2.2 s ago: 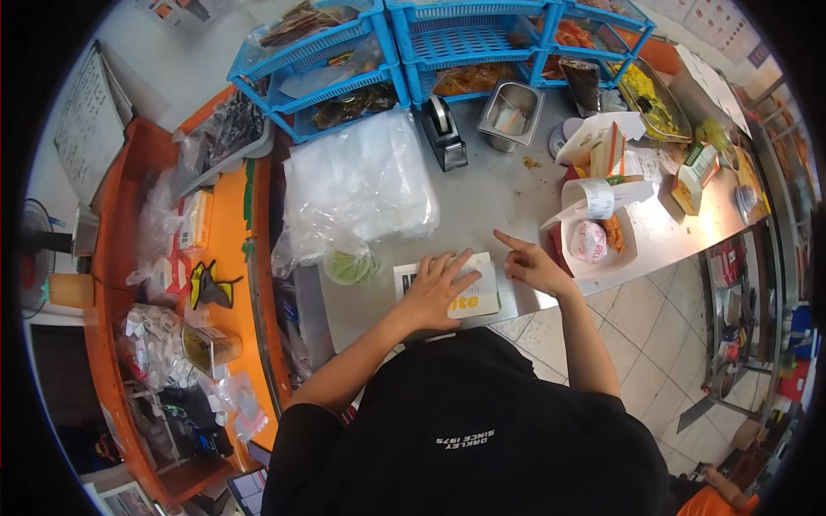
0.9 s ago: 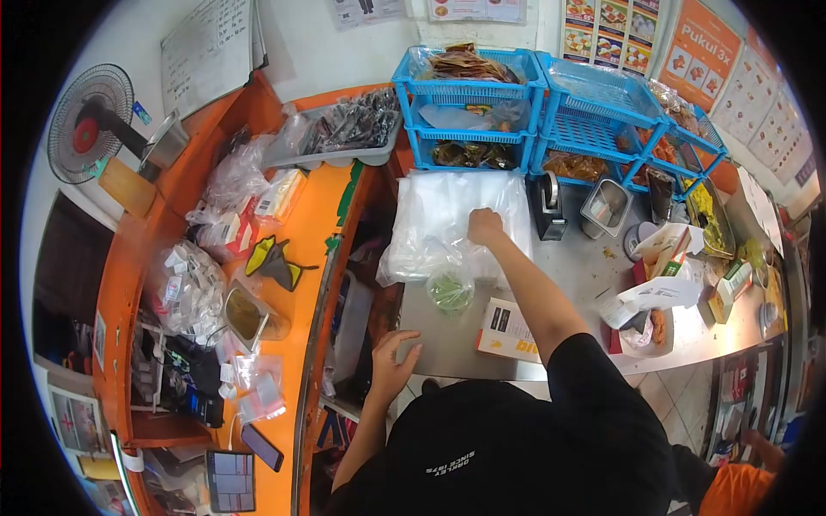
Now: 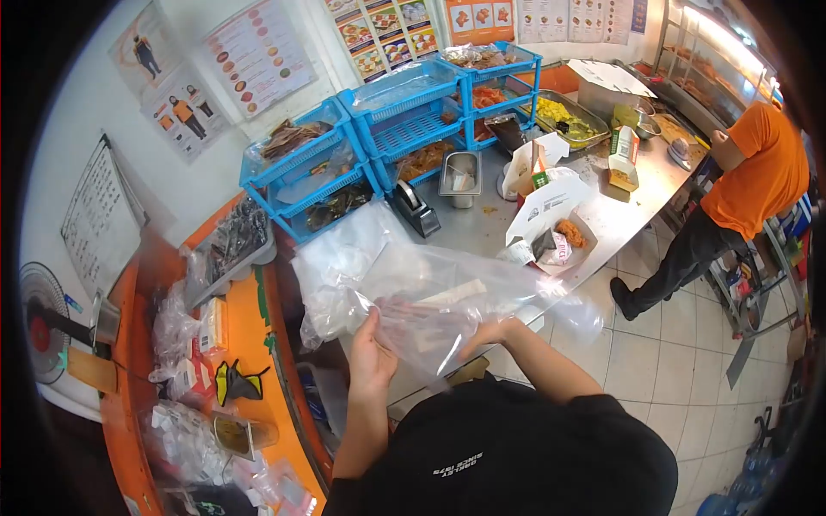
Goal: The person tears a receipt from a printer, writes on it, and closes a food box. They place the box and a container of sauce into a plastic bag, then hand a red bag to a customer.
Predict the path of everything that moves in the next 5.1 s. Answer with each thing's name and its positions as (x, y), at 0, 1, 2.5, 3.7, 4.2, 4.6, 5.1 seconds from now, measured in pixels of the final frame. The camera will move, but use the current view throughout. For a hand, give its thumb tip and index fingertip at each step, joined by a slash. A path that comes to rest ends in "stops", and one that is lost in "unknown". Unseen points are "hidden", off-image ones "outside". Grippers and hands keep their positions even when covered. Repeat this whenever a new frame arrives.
white and yellow food box: (445, 316) (445, 316) (445, 316) (445, 316) (445, 316) (469, 295) (479, 288)
clear plastic bag: (445, 303) (441, 292) (357, 369) (401, 341) (371, 354) (369, 342) (386, 348)
bagged cup of green sauce: hidden (374, 315) (439, 252) stops
left hand: (369, 305)/(381, 295) (378, 317)/(350, 301) (328, 378)/(329, 383) (336, 398)/(354, 409) (353, 358)/(347, 346) (344, 337)/(347, 328) (373, 354)/(370, 349)
right hand: (454, 332)/(419, 305) (507, 244)/(497, 246) (405, 373)/(422, 353) (452, 266)/(450, 273) (416, 306)/(403, 305) (435, 311)/(431, 282) (409, 342)/(397, 314)

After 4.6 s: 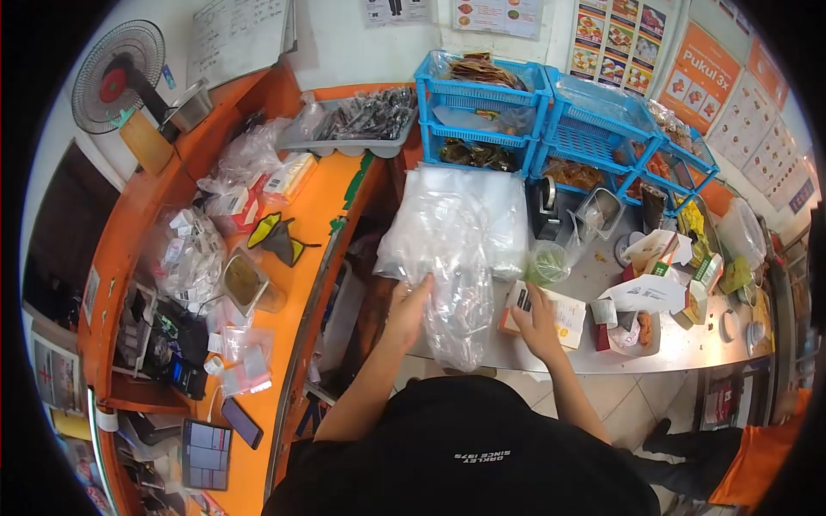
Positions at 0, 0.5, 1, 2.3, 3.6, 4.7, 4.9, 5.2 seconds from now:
white and yellow food box: (545, 316) (552, 315) (552, 315) (552, 315) (552, 315) (531, 255) (465, 270) (469, 307)
clear plastic bag: (454, 297) (458, 311) (446, 305) (461, 279) (450, 280) (457, 305) (458, 326) (449, 322)
left hand: (430, 274)/(436, 268) (434, 304)/(434, 298) (427, 329)/(430, 296) (395, 393)/(398, 398) (425, 308)/(434, 301) (412, 290)/(407, 283) (419, 286)/(410, 283) (420, 295)/(416, 290)
right hand: (514, 309)/(527, 282) (475, 318)/(484, 288) (467, 335)/(477, 302) (497, 284)/(482, 267) (457, 311)/(454, 287) (539, 305)/(574, 227) (482, 315)/(498, 242) (476, 331)/(483, 274)

